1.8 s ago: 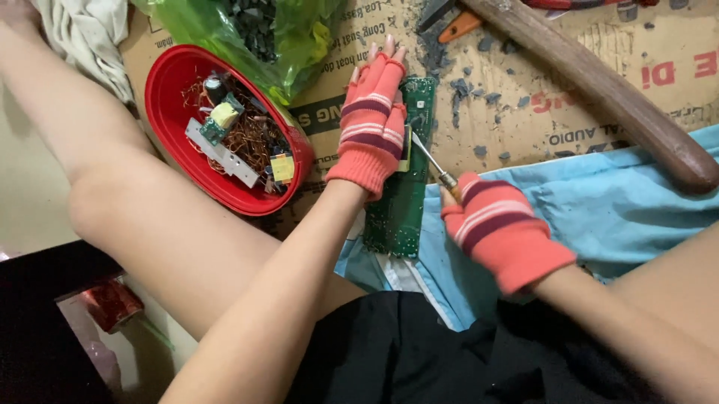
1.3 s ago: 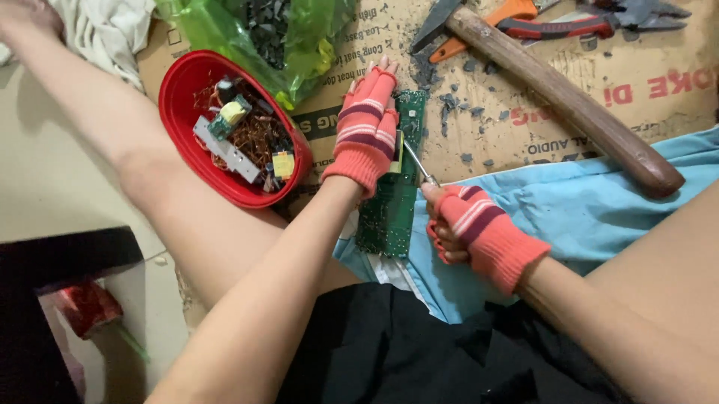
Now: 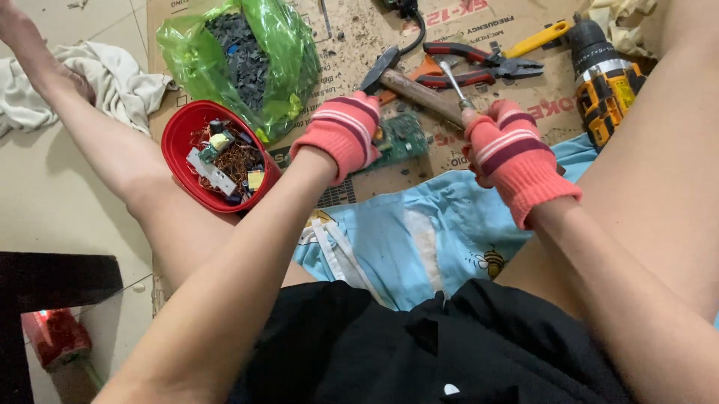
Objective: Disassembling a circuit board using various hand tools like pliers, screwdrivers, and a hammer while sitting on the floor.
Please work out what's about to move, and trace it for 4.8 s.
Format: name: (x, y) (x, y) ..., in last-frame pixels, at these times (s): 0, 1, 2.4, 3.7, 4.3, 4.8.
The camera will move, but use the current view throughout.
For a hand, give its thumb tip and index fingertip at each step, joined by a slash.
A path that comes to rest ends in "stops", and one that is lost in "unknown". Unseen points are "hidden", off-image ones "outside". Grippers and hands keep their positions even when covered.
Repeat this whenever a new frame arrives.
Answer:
green circuit board: (388, 143) (361, 147) (346, 152) (354, 154) (343, 160) (343, 160)
yellow-handled screwdriver: (464, 101) (401, 127) (396, 118) (391, 115) (365, 90) (365, 87)
wooden-handled hammer: (449, 110) (449, 110) (449, 110) (449, 110) (449, 110) (439, 89)
left hand: (368, 149)/(364, 101) (347, 166)/(329, 149) (377, 156)/(368, 116) (383, 153)/(365, 119) (397, 103)/(374, 71) (376, 64)/(387, 80)
right hand: (466, 115)/(474, 126) (393, 131)/(407, 121) (381, 126)/(391, 119) (380, 124)/(383, 117) (335, 102)/(368, 72) (404, 32)/(416, 25)

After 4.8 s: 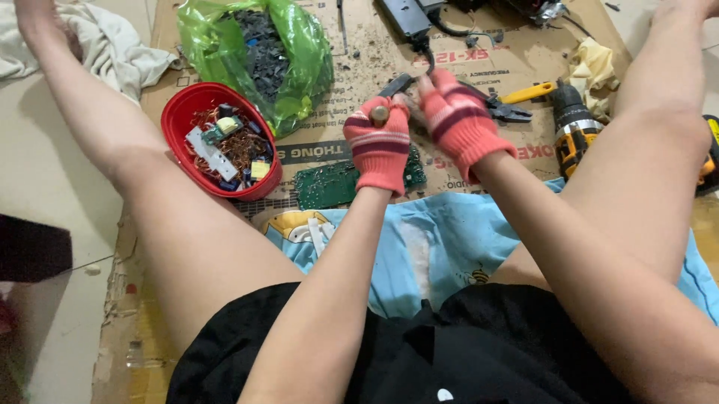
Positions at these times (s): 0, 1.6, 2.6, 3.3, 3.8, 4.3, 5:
yellow-handled screwdriver: (380, 117) (392, 114) (384, 125) (385, 130) (385, 120) (390, 120) (382, 136)
wooden-handled hammer: (440, 132) (509, 124) (505, 151) (518, 94) (495, 163) (551, 41) (490, 138)
left hand: (395, 100)/(401, 115) (407, 106)/(415, 113) (397, 110)/(404, 119) (390, 116)/(397, 121) (394, 111)/(402, 117) (397, 112)/(407, 118) (396, 127)/(400, 131)
right hand: (422, 79)/(428, 77) (479, 143)/(487, 139) (457, 146)/(457, 150) (490, 108)/(496, 90) (456, 156)/(450, 157) (551, 5)/(528, 23) (469, 128)/(469, 142)

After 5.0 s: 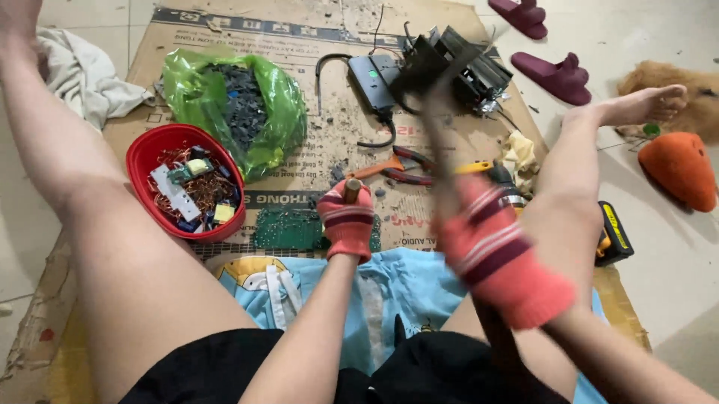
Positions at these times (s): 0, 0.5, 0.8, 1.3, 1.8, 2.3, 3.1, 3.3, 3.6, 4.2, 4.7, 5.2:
green circuit board: (313, 229) (313, 229) (313, 229) (322, 247) (323, 242) (325, 245) (323, 239) (321, 239) (322, 240) (324, 240) (332, 241) (333, 238)
yellow-handled screwdriver: (352, 193) (352, 190) (354, 204) (357, 214) (343, 227) (365, 227) (431, 227) stops
wooden-handled hammer: (452, 208) (466, 214) (458, 154) (433, 189) stops
left hand: (365, 186)/(368, 190) (362, 197)/(367, 200) (369, 212)/(358, 198) (303, 229)/(303, 208) (308, 219)/(294, 202) (318, 218)/(289, 193) (318, 215)/(290, 195) (318, 214)/(291, 193) (318, 214)/(292, 193) (320, 219)/(295, 193) (351, 250)/(341, 211) (345, 251)/(347, 218)
right hand: (436, 198)/(434, 208) (430, 210)/(432, 201) (432, 151)/(439, 153) (372, 159)/(380, 140) (331, 207)/(337, 194) (372, 238)/(384, 245) (343, 249)/(370, 241) (344, 254)/(367, 242) (358, 255)/(361, 242) (374, 254)/(357, 239) (373, 251)/(361, 233) (363, 252)/(361, 237)

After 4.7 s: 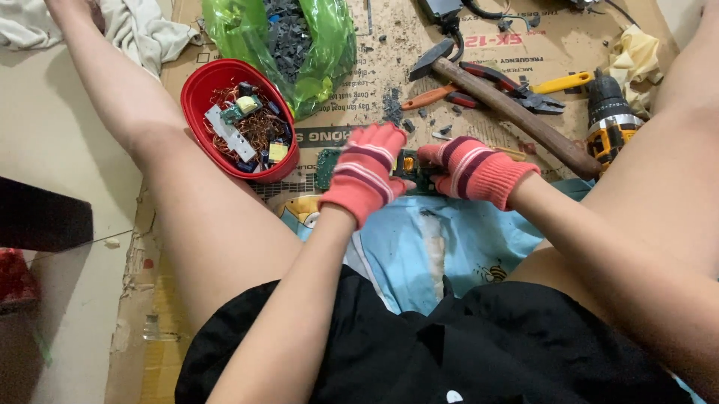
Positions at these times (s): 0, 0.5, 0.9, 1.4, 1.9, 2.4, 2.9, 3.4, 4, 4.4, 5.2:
green circuit board: (388, 173) (390, 170) (391, 170) (394, 172) (392, 166) (382, 165) (395, 160) stops
small yellow tape scrap: hidden hidden hidden hidden (434, 166) (543, 101) (445, 148) (368, 79) (292, 11) stops
left hand: (409, 183)/(398, 141) (404, 185)/(405, 150) (410, 188)/(407, 152) (412, 188)/(412, 151) (396, 189)/(408, 154) (378, 189)/(401, 152) (449, 157)/(444, 151) (331, 84)/(331, 74) (385, 137)/(388, 164) (372, 147)/(380, 162) (439, 200)/(430, 145)
right hand: (434, 184)/(421, 164) (423, 185)/(421, 169) (433, 178)/(422, 172) (435, 179)/(441, 177) (452, 170)/(458, 172) (543, 126)/(536, 112) (445, 175)/(444, 151) (461, 148)/(459, 134) (461, 172)/(452, 153) (447, 185)/(446, 172) (432, 178)/(420, 182)

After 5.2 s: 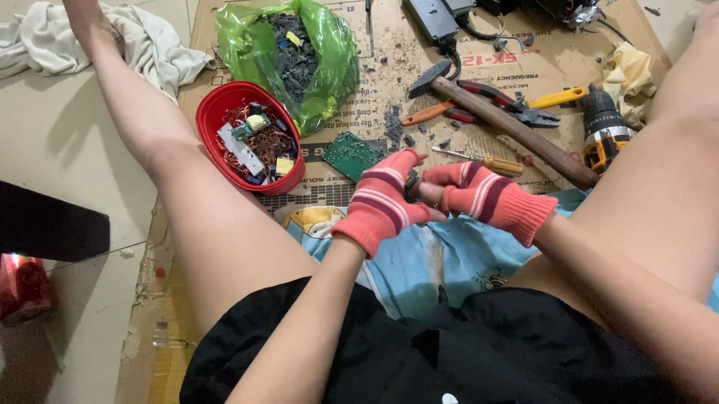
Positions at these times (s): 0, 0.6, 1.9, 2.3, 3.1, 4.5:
left hand: (434, 210)/(425, 158) (440, 210)/(428, 177) (440, 213)/(438, 190) (435, 217)/(442, 184) (442, 214)/(443, 192) (462, 229)/(468, 205)
right hand: (427, 189)/(417, 194) (443, 197)/(443, 207) (437, 177)/(448, 184) (444, 172)/(456, 173) (442, 167)/(451, 171) (460, 163)/(468, 162)

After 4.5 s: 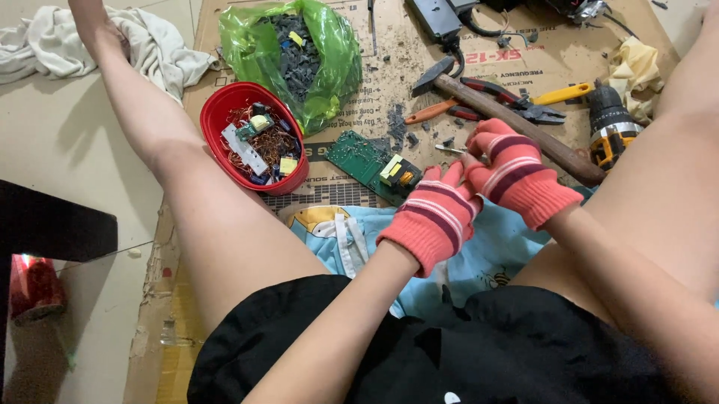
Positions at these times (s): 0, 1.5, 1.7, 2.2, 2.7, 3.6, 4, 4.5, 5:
left hand: (467, 228)/(474, 203) (461, 184)/(459, 184) (463, 186)/(461, 184) (424, 176)/(425, 171) (423, 163)/(422, 158) (422, 163)/(420, 159) (402, 154)/(396, 153) (420, 175)/(423, 172) (414, 173)/(414, 175)
right hand: (465, 161)/(473, 160) (456, 169)/(455, 160) (455, 174)/(451, 165) (432, 185)/(445, 168) (417, 191)/(423, 170) (429, 179)/(421, 121) (435, 150)/(415, 117) (468, 134)/(436, 116) (455, 140)/(427, 118)

